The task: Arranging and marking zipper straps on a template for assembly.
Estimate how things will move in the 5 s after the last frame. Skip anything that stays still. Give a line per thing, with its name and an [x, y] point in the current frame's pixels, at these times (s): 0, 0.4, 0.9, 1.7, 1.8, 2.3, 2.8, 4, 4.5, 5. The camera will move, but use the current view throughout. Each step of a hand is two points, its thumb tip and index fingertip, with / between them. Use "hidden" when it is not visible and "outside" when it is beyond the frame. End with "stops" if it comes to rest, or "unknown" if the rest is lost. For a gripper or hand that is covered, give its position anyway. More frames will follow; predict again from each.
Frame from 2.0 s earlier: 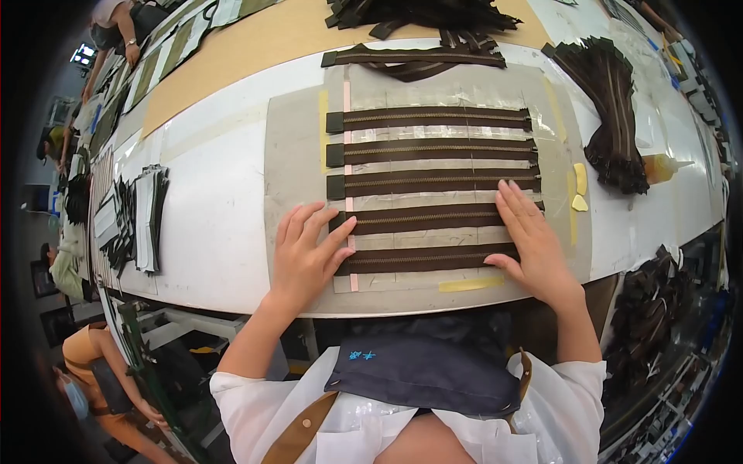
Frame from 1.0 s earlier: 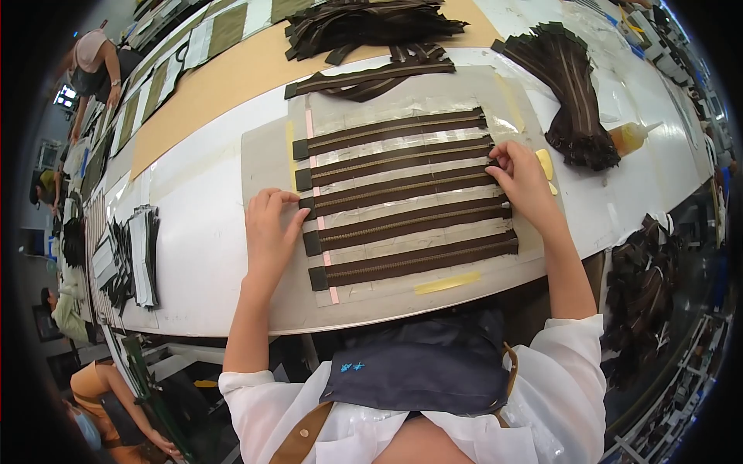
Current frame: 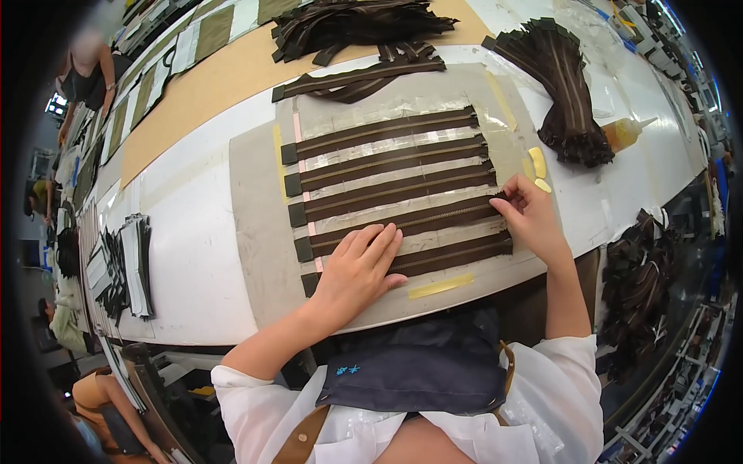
left hand: [399, 279]/[399, 233] [340, 284]/[329, 242] [339, 289]/[326, 245] [303, 218]/[293, 199] [303, 216]/[292, 199] [287, 219]/[285, 209] [289, 234]/[298, 220] [289, 238]/[302, 221] [291, 242]/[309, 217] [290, 244]/[308, 216]
right hand: [494, 201]/[506, 200] [496, 202]/[507, 200] [499, 205]/[509, 202] [488, 168]/[498, 160] [486, 174]/[493, 166] [498, 175]/[494, 164] [500, 181]/[488, 171] [502, 190]/[490, 175] [512, 191]/[487, 176] [427, 210]/[400, 183]

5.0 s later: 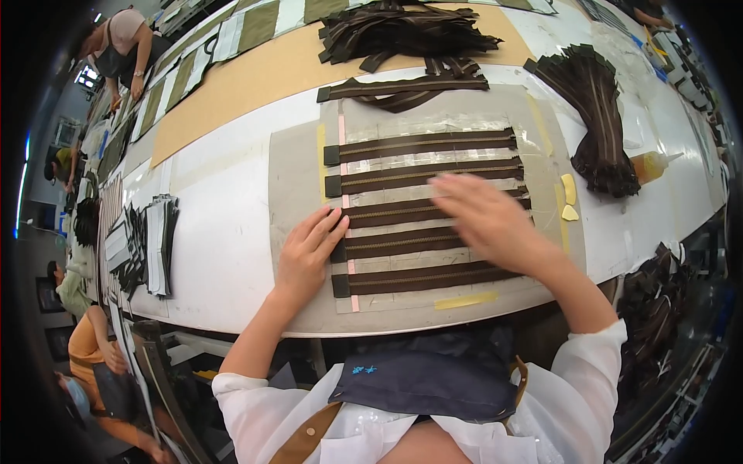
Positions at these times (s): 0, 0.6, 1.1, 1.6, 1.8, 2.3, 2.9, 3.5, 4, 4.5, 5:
brown zipper strap: [423, 175] [423, 175] [426, 174] [426, 175] [423, 174] [426, 157] [426, 172] stops
left hand: [324, 243]/[346, 218] [322, 243]/[344, 216] [325, 196]/[324, 178] [335, 190]/[329, 178] [331, 192]/[331, 178] [316, 191]/[321, 182] [329, 196]/[337, 182] [329, 199]/[339, 185] [326, 196]/[338, 181] [323, 203]/[339, 183] [320, 205]/[336, 184]
right hand: [462, 225]/[440, 196] [460, 266]/[457, 200] [517, 167]/[528, 159] [517, 170]/[517, 156] [516, 190]/[510, 142] [528, 159]/[523, 149] [538, 171]/[518, 159] [529, 180]/[516, 170] [527, 171]/[513, 165] [533, 182]/[516, 168] [507, 178]/[491, 161]

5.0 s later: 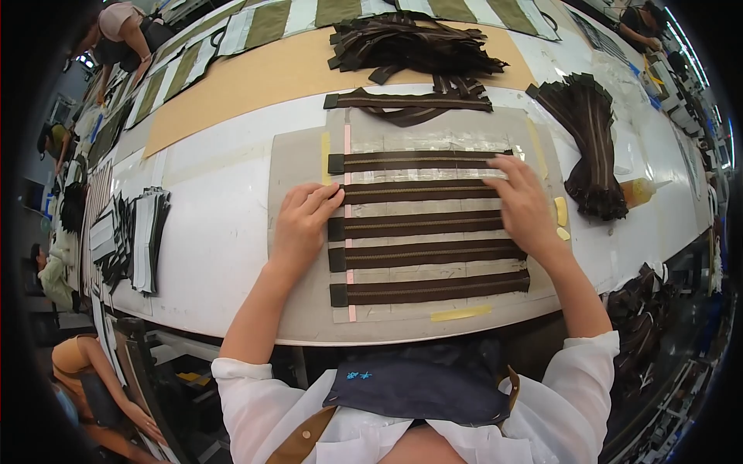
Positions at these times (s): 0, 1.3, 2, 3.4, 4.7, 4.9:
brown zipper strap: [423, 159] [429, 159] [433, 144] [430, 166] stops
left hand: [321, 211]/[340, 191] [326, 206]/[346, 188] [338, 168]/[333, 160] [325, 183]/[345, 166] stops
right hand: [507, 197]/[493, 180] [511, 158]/[517, 152] [539, 143]/[535, 137] [528, 175]/[515, 161] [523, 175]/[508, 162] [524, 175]/[507, 161]

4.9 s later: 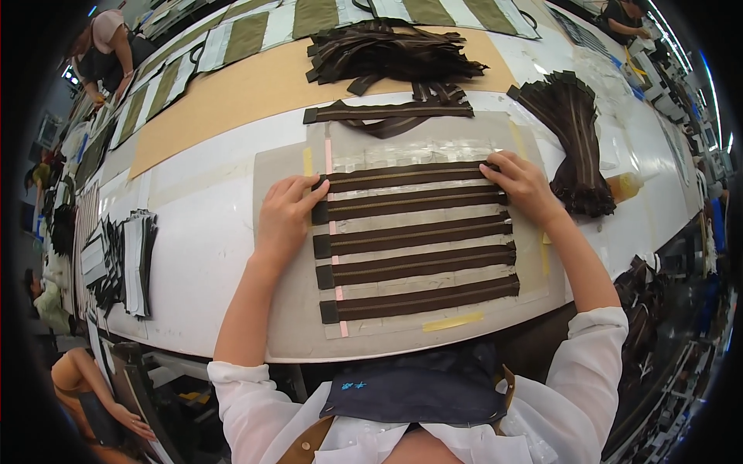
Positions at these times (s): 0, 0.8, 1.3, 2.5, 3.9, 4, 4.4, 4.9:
left hand: [305, 201]/[325, 183] [307, 201]/[325, 183] [309, 202]/[326, 183] [321, 187]/[322, 175] [332, 206]/[354, 176] [331, 206]/[352, 176] [322, 200]/[345, 177] [326, 201]/[349, 175]
right hand: [505, 179]/[488, 167] [417, 192]/[403, 164] [383, 233]/[373, 169] [396, 187]/[385, 164] [537, 179]/[536, 173] [552, 187]/[552, 182] [555, 217]/[562, 220] [546, 231]/[555, 229]

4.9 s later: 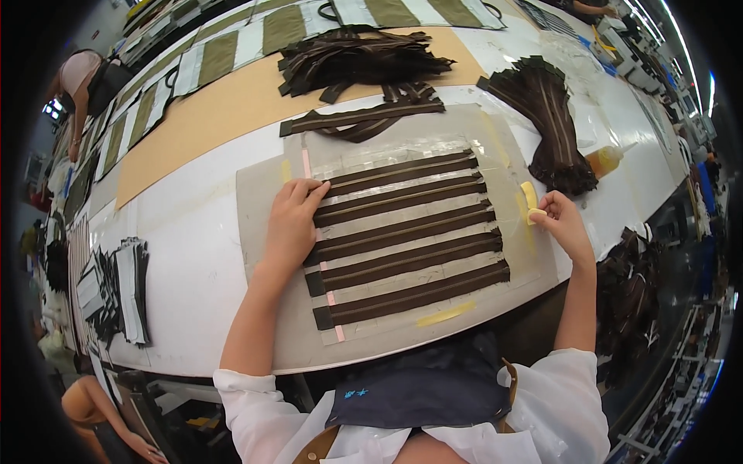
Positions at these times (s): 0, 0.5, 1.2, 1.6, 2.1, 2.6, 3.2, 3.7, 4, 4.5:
yellow tailor's chalk: [535, 216] [357, 169] [353, 173] [354, 175] [355, 176] [352, 168] [352, 167] [352, 167] [352, 168] [353, 162]
left hand: [308, 211]/[328, 183] [318, 207]/[340, 181] stops
right hand: [529, 214]/[538, 211] [355, 164]/[359, 160] [352, 165]/[357, 163] [353, 166]/[359, 165] [354, 167]/[361, 167] [352, 158]/[358, 159] [353, 162]/[356, 158] [354, 163]/[356, 160] [355, 163]/[357, 160] [355, 157]/[359, 155]

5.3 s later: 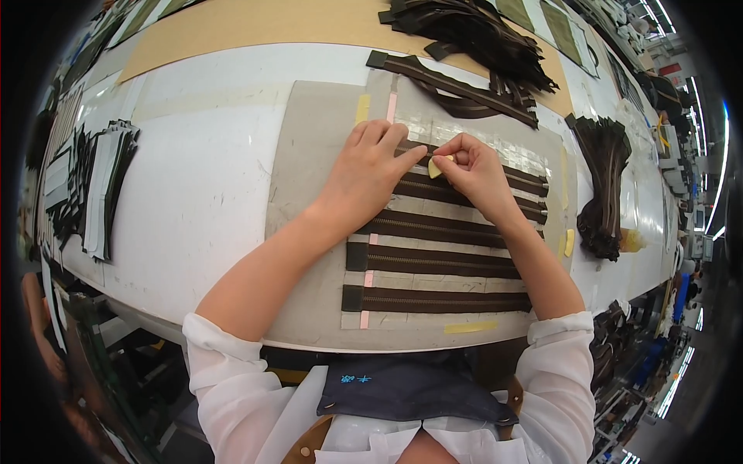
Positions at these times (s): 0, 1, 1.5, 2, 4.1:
yellow tailor's chalk: [435, 167] [438, 166] [435, 170] [435, 170] [438, 188]
right hand: [435, 156]/[438, 156] [440, 159]/[446, 159] [437, 165]/[444, 166] [437, 165]/[445, 166] [442, 180]/[446, 181]

